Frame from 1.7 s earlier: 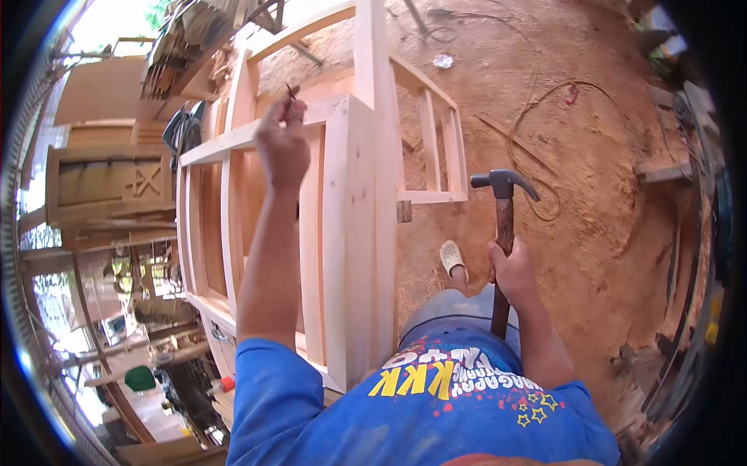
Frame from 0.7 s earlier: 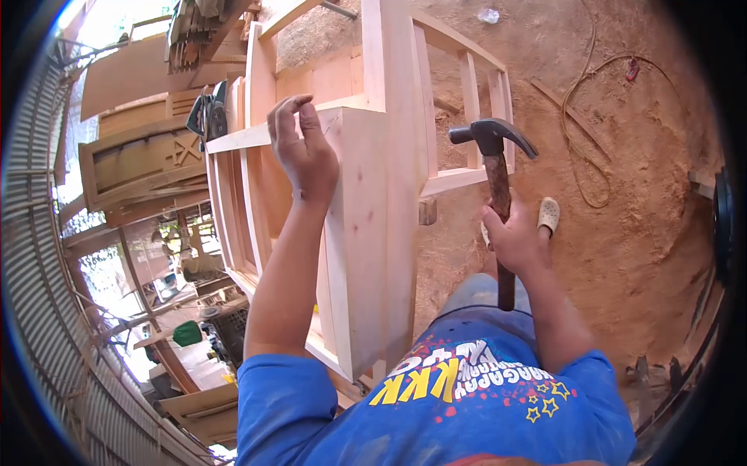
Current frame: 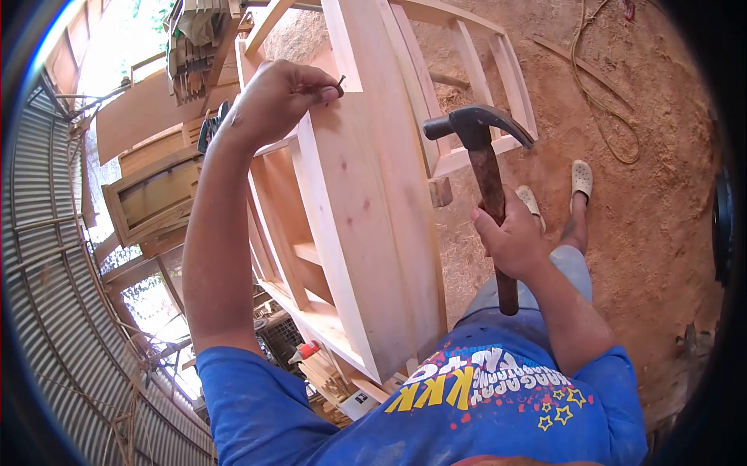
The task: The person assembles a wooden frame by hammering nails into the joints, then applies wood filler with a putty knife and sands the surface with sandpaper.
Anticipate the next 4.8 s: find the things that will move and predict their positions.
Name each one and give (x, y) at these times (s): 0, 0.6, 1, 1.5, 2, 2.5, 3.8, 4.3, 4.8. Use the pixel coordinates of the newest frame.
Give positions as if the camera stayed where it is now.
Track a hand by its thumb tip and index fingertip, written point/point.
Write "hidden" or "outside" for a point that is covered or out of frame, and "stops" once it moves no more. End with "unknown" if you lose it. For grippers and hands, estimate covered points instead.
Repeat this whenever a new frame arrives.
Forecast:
claw hammer with wooden handle: (488, 184) (491, 132) (474, 139) (486, 159) (453, 144) (500, 130) (464, 127) (582, 149) (531, 147)
steel nail: (340, 83) (343, 90) (344, 95) (329, 99) stops
left hand: (332, 93)/(332, 90) (328, 98)/(332, 94) (326, 101)/(331, 95) (350, 191)/(299, 156) (341, 181)/(290, 158) (319, 157)/(303, 165) (340, 155)/(302, 160) stops
right hand: (476, 214)/(480, 209) (444, 162)/(448, 165) (420, 173)/(427, 171) (460, 174)/(465, 175) (423, 200)/(431, 196) (470, 186)/(475, 182) (436, 187)/(443, 179) (523, 160)/(528, 155) (453, 195)/(453, 202)

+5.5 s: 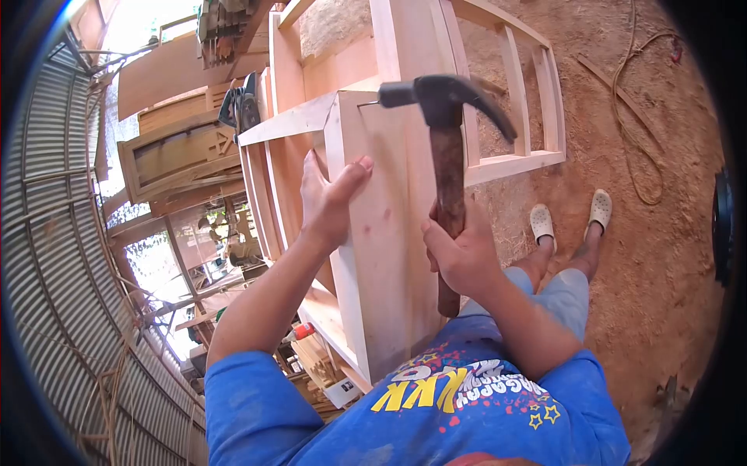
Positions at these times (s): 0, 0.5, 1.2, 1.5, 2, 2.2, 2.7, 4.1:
claw hammer with wooden handle: (448, 172) (493, 169) (583, 232) (565, 215) (517, 207) (573, 171) (513, 203) (559, 188)
left hand: (366, 163)/(324, 153) (364, 159)/(343, 141) (363, 163)/(324, 154) (366, 163)/(329, 150) (363, 164)/(342, 152) (366, 161)/(344, 147) (364, 160)/(345, 150) (360, 158)/(335, 152)
right hand: (427, 225)/(434, 216) (441, 216)/(452, 205) (497, 246)/(519, 234) (473, 246)/(487, 240) (441, 237)/(445, 232) (454, 196)/(461, 197) (433, 222)/(435, 221) (461, 202)/(467, 212)

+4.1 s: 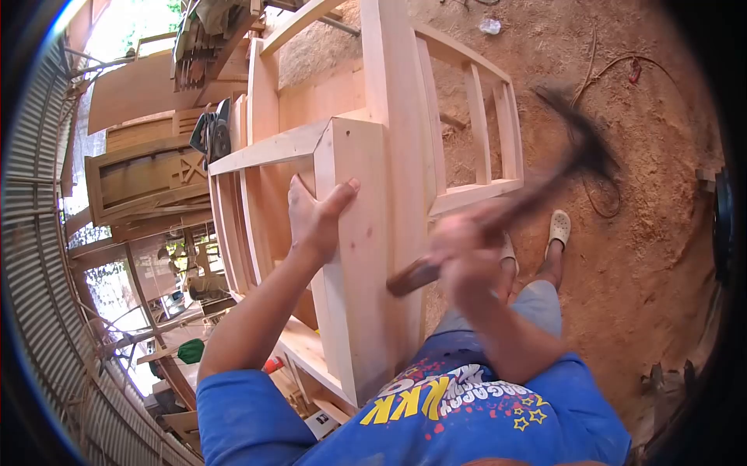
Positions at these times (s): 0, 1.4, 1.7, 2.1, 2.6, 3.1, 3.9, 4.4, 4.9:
claw hammer with wooden handle: (531, 200) (585, 81) (531, 24) (401, 13) (347, 48) (363, 45) (359, 51) (340, 46) (349, 43)
left hand: (352, 183)/(320, 179) (351, 189)/(291, 172) (344, 182)/(288, 162) (346, 176)/(288, 154) (340, 148)/(317, 134) (350, 145)/(335, 134) (162, 192)/(180, 199) (300, 233)/(306, 226) (316, 234)/(317, 227)
right hand: (447, 219)/(453, 227) (575, 89)/(583, 90) (522, 42)/(534, 46) (406, 33)/(420, 29) (353, 67)/(364, 55) (359, 69)/(368, 56) (370, 60)/(370, 61) (344, 72)/(355, 60) (349, 66)/(362, 53)

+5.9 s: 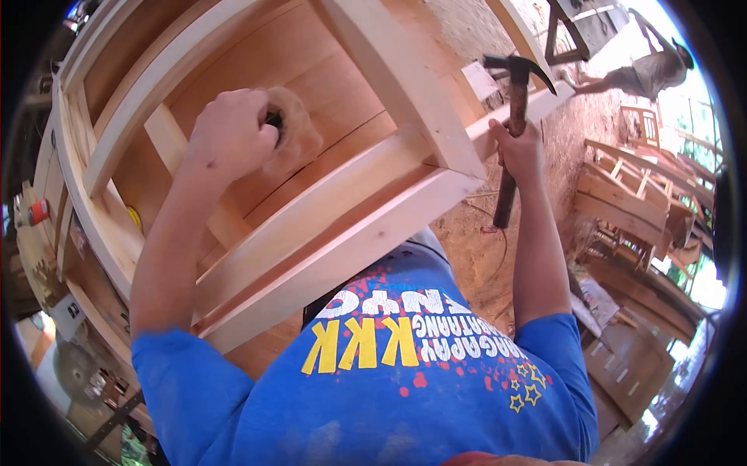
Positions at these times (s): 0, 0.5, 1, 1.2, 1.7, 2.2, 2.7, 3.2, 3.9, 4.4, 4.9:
claw hammer with wooden handle: (517, 122) (507, 126) (506, 123) (509, 128) (518, 132) (487, 260) (453, 320) (466, 320) (380, 336) (375, 345) (348, 362)
left hand: (259, 124)/(254, 121) (272, 175)/(258, 198) (371, 178)/(363, 157) (371, 175)/(359, 148) (397, 175)/(396, 161) (387, 228)/(351, 187) (291, 301)/(235, 242) (316, 330)/(274, 285) (202, 341)/(194, 315) (160, 317)/(164, 307) (175, 307)/(164, 289)
right hand: (491, 123)/(501, 133) (499, 129)/(501, 127) (504, 135)/(503, 132) (506, 133)/(505, 129) (503, 133)/(504, 139) (473, 253)/(477, 260) (441, 318)/(443, 323) (454, 321)/(457, 324) (368, 338)/(371, 343) (365, 363)/(371, 367) (341, 357)/(343, 360)

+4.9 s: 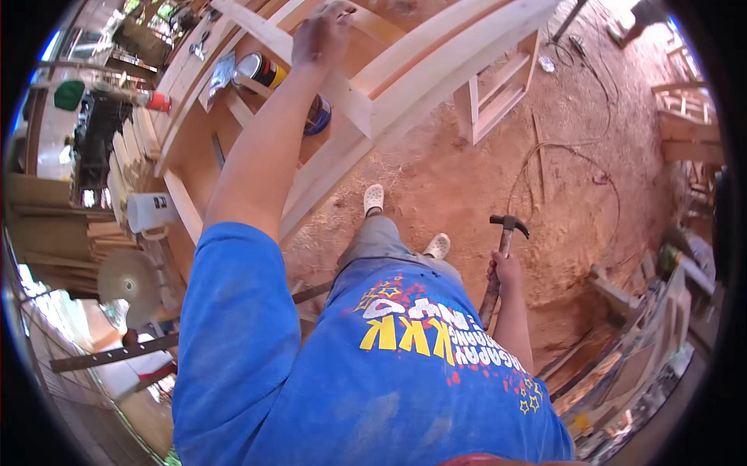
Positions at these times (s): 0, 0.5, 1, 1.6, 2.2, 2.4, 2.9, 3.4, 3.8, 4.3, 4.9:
claw hammer with wooden handle: (502, 256) (466, 249) (448, 241) (421, 241) (434, 247) (401, 221) (440, 252) (458, 261) (459, 250) (476, 302) (404, 209)
steel nail: hidden (354, 13) (384, 77) (416, 159) stops
left hand: (351, 14)/(345, 7) (363, 18)/(364, 9) (413, 157)/(415, 152) (412, 153)/(411, 150) (408, 154)/(407, 151) (412, 160)/(413, 152) (425, 103)/(418, 49) (431, 99)/(422, 49) (450, 95)/(440, 55) (449, 93)/(440, 69) (449, 87)/(443, 65)
right hand: (493, 250)/(495, 257) (467, 236)/(462, 244) (437, 236)/(433, 237) (403, 240)/(403, 242) (403, 238)/(404, 232) (385, 227)/(388, 224) (417, 247)/(416, 247) (433, 252)/(435, 253) (436, 246)/(436, 245) (477, 286)/(471, 285) (387, 221)/(391, 214)

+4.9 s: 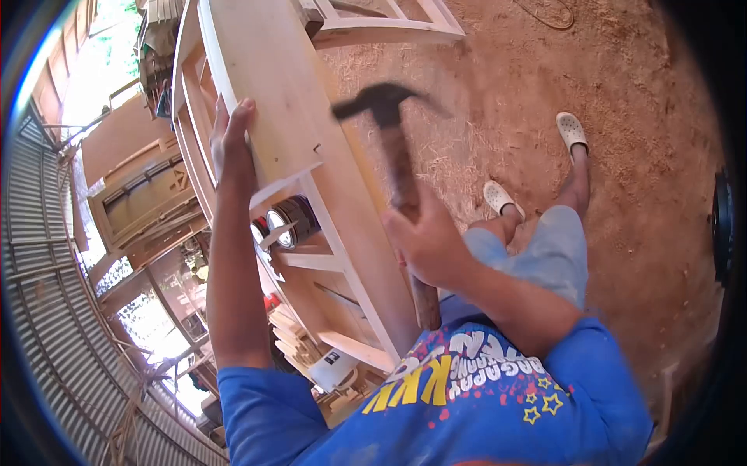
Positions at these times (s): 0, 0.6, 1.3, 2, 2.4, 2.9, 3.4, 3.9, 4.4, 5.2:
claw hammer with wooden handle: (402, 181) (499, 173) (479, 169) (391, 183) (594, 130) (655, 144) outside outside outside outside
left hand: (244, 94)/(247, 86) (247, 105)/(246, 94) (247, 108)/(242, 101) (247, 109)/(221, 103) (212, 82)/(211, 90) (207, 91)/(211, 91) (232, 85)/(239, 84) (220, 90)/(220, 93) outside outside
right hand: (399, 214)/(402, 200) (420, 189)/(433, 182) (397, 202)/(405, 188) (382, 213)/(393, 197) (590, 152)/(599, 149) (662, 181)/(666, 178) (601, 22)/(607, 18) outside/(597, 2) outside outside

